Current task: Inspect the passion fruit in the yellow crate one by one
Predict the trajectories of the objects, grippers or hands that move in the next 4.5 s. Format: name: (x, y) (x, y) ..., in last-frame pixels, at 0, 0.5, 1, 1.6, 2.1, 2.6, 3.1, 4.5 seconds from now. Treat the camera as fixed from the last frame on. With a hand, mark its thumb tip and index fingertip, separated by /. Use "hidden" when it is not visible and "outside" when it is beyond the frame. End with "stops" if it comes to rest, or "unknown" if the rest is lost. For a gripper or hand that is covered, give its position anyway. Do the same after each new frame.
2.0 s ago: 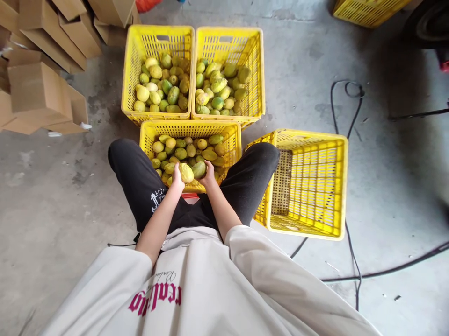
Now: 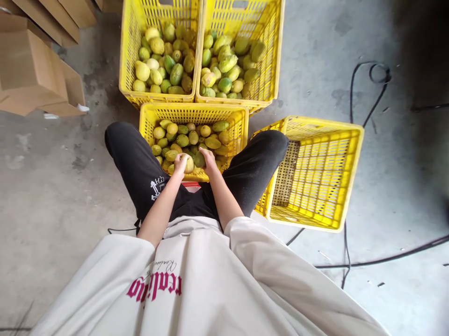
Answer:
oblong yellow passion fruit: (187, 163) (186, 167) (184, 162) (143, 39) stops
green passion fruit: (200, 159) (200, 156) (199, 154) (216, 26) stops
smooth yellow passion fruit: hidden hidden hidden hidden (176, 150) (177, 141) (170, 134) (181, 157)
bumpy yellow-green passion fruit: hidden hidden hidden hidden (203, 163) (201, 155) (217, 140) (204, 156)
left hand: (188, 156)/(186, 155) (182, 155)/(182, 159) (180, 147)/(184, 149) (176, 143)/(171, 139) (178, 163)/(176, 151) (181, 138)/(173, 139) (154, 112)/(165, 120) (175, 141)/(179, 147)

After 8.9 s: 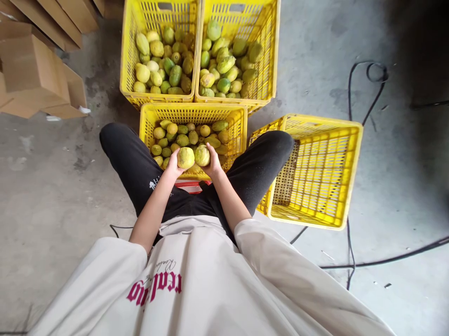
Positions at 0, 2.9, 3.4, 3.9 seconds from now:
left hand: (180, 145)/(183, 146) (188, 147)/(185, 151) (184, 143)/(184, 148) (188, 149)/(185, 148)
right hand: (205, 138)/(202, 147) (199, 142)/(198, 148) (204, 137)/(201, 148) (195, 140)/(198, 148)

